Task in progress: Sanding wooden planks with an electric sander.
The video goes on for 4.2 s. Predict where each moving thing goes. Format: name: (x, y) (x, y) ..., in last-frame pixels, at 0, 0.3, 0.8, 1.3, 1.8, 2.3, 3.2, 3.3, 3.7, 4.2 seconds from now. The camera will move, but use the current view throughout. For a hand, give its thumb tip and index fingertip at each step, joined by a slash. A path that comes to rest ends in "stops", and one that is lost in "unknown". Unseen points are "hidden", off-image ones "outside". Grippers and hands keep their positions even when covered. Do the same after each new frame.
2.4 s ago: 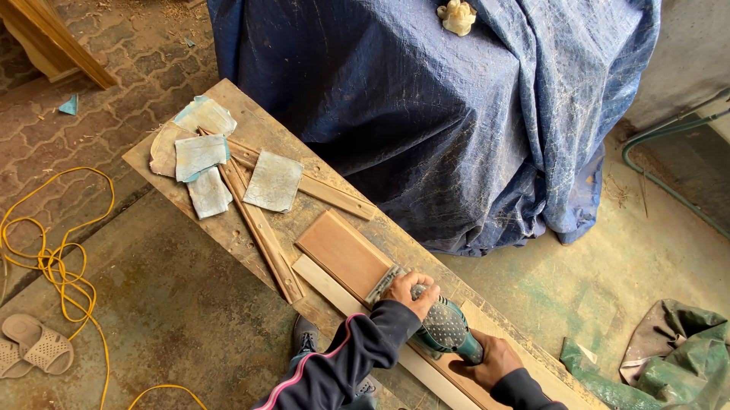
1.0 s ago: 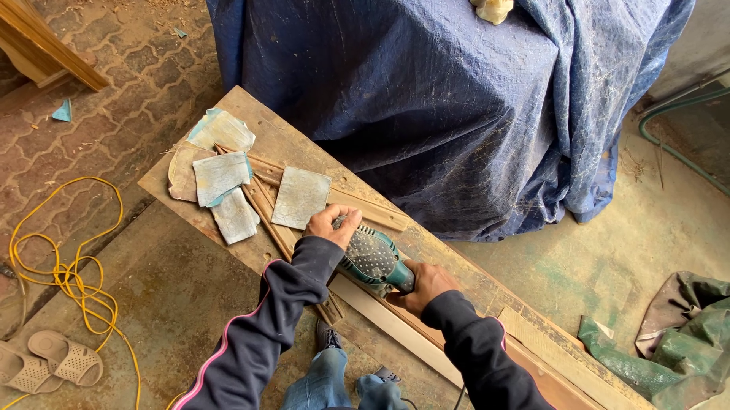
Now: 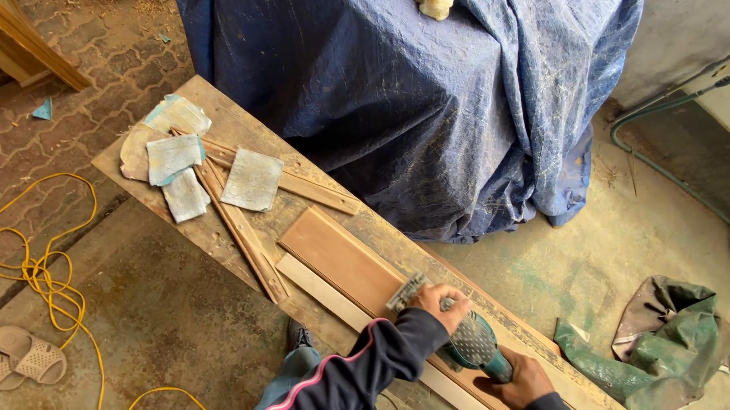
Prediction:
teal electric sander: (465, 338) (502, 375) (488, 379) (454, 349) (408, 307) (353, 265) (294, 233) (307, 245) (417, 336) (504, 398)
left hand: (468, 304)/(457, 304) (506, 345)/(490, 335) (489, 332)/(467, 342) (452, 301)/(427, 316) (403, 257)/(382, 274) (346, 215)/(336, 236) (286, 184)/(284, 207) (298, 194)/(294, 216) (413, 286)/(393, 302) (507, 352)/(483, 361)
right hand: (473, 379)/(483, 357) outside/(516, 385) outside/(515, 399) (481, 395)/(489, 377) (432, 350)/(442, 331) (376, 306)/(388, 290) (321, 279)/(334, 262) (333, 290)/(346, 272) (434, 386)/(443, 358) outside

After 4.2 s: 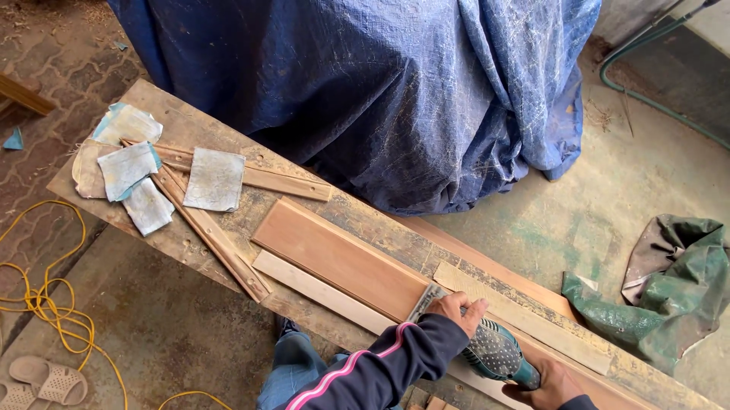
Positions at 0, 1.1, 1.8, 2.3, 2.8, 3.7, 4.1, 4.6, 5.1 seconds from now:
teal electric sander: (488, 347) (414, 300) (315, 243) (267, 218) (277, 210) (276, 222) (362, 267) (477, 339) (469, 334)
left hand: (486, 303)/(465, 315) (405, 252)/(390, 270) (302, 193)/(293, 218) (251, 165)/(248, 189) (261, 159)/(251, 187) (262, 171)/(252, 199) (346, 216)/(336, 236) (469, 300)/(451, 310) (462, 289)/(447, 301)
right hand: (502, 387)/(504, 360) (433, 340)/(439, 317) (334, 282)/(346, 264) (286, 253)/(300, 238) (293, 248)/(305, 230) (295, 261)/(304, 242) (378, 306)/(388, 287) (493, 376)/(497, 337) (484, 371)/(487, 345)

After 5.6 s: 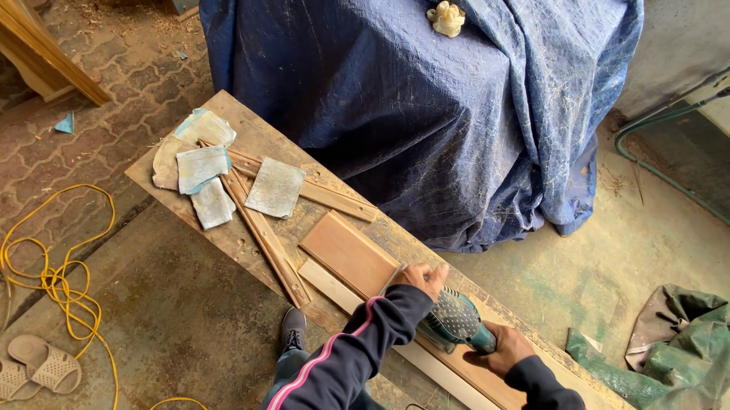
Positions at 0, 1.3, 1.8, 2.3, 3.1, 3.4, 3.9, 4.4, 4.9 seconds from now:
teal electric sander: (452, 315) (330, 222) (336, 242) (460, 347) outside outside (572, 398) (529, 360) (479, 320)
left hand: (447, 268)/(429, 287) (321, 176)/(318, 196) (327, 197)/(323, 216) (455, 296)/(437, 308) outside (627, 407)/(595, 407) (571, 355)/(548, 366) (515, 310)/(498, 323) (462, 268)/(449, 284)
right hand: (465, 357)/(473, 339) (350, 262)/(360, 248) (357, 282)/(369, 269) (484, 395)/(487, 367) outside outside outside (548, 401)/(550, 378) (498, 360)/(502, 341)

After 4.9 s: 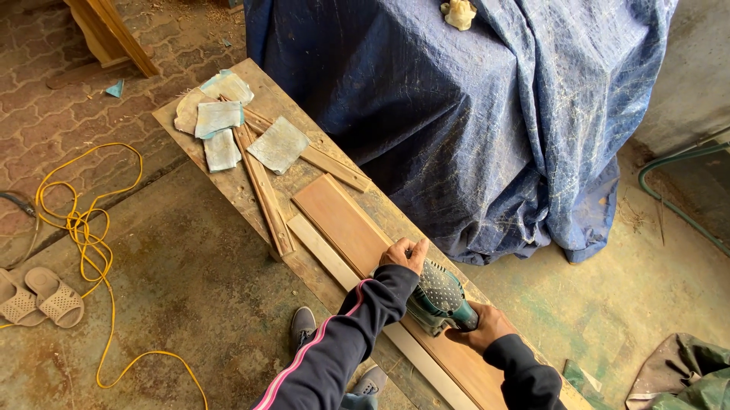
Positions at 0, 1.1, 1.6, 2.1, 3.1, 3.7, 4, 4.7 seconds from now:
teal electric sander: (437, 294) (329, 188) (325, 193) (417, 277) (514, 403) (459, 333) (440, 309) (408, 277)
left hand: (427, 239)/(415, 256) (311, 139)/(307, 160) (308, 143)/(303, 161) (407, 227)/(398, 239) (517, 363)/(496, 358) (450, 283)/(438, 292) (428, 259)/(419, 271) (392, 227)/(385, 244)
right hand: (448, 334)/(458, 320) (339, 226)/(350, 213) (333, 230)/(347, 217) (425, 320)/(436, 306) outside/(524, 405) (471, 378)/(480, 363) (452, 354)/(461, 335) (416, 318)/(426, 301)

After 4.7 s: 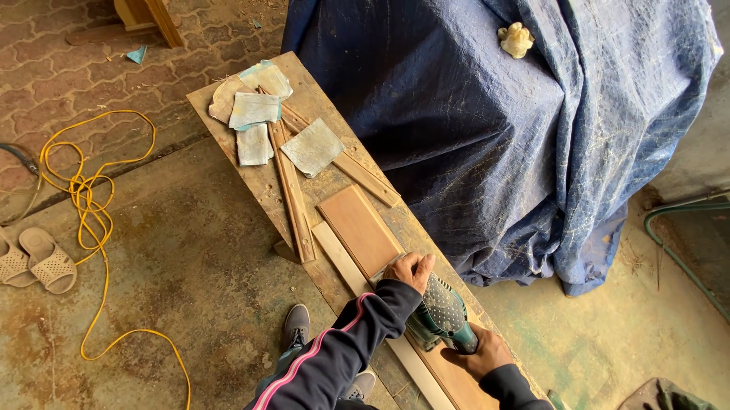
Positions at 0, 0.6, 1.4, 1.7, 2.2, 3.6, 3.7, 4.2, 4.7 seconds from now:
teal electric sander: (439, 309) (412, 278) (373, 236) (365, 224) (347, 199) outside outside (503, 391) (473, 343)
left hand: (432, 255)/(419, 270) (404, 224)/(393, 242) (360, 181)/(354, 201) (351, 171)/(344, 191) (331, 146)/(325, 167) (524, 388)/(499, 365) (526, 391)/(501, 368) (513, 364)/(493, 346) (479, 309)/(462, 299)
right hand: (443, 352)/(453, 334) (415, 321)/(424, 304) (377, 276)/(390, 264) (368, 265)/(382, 253) (349, 239)/(363, 227) outside outside outside (476, 388)/(486, 368)

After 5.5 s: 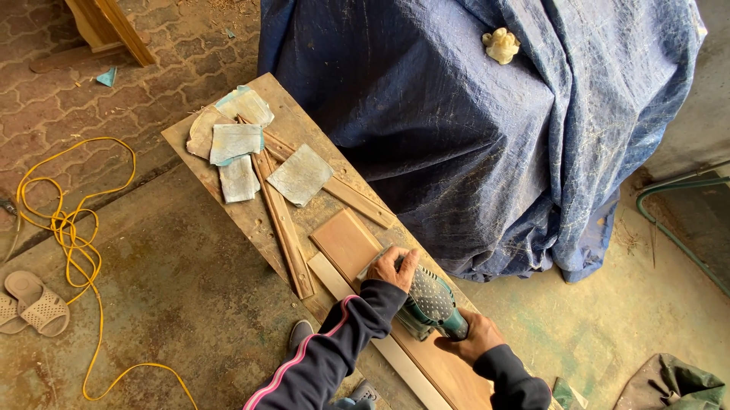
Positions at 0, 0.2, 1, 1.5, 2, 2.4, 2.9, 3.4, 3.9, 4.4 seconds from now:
teal electric sander: (428, 298) (408, 279) (355, 215) (387, 261) outside outside outside outside outside outside
left hand: (418, 252)/(409, 262) (396, 230)/(389, 242) (335, 166)/(331, 187) (369, 211)/(360, 228) outside/(509, 408) outside outside outside outside outside
right hand: (437, 343)/(445, 324) (418, 323)/(428, 304) (362, 256)/(374, 241) (395, 307)/(405, 290) outside outside outside outside outside outside

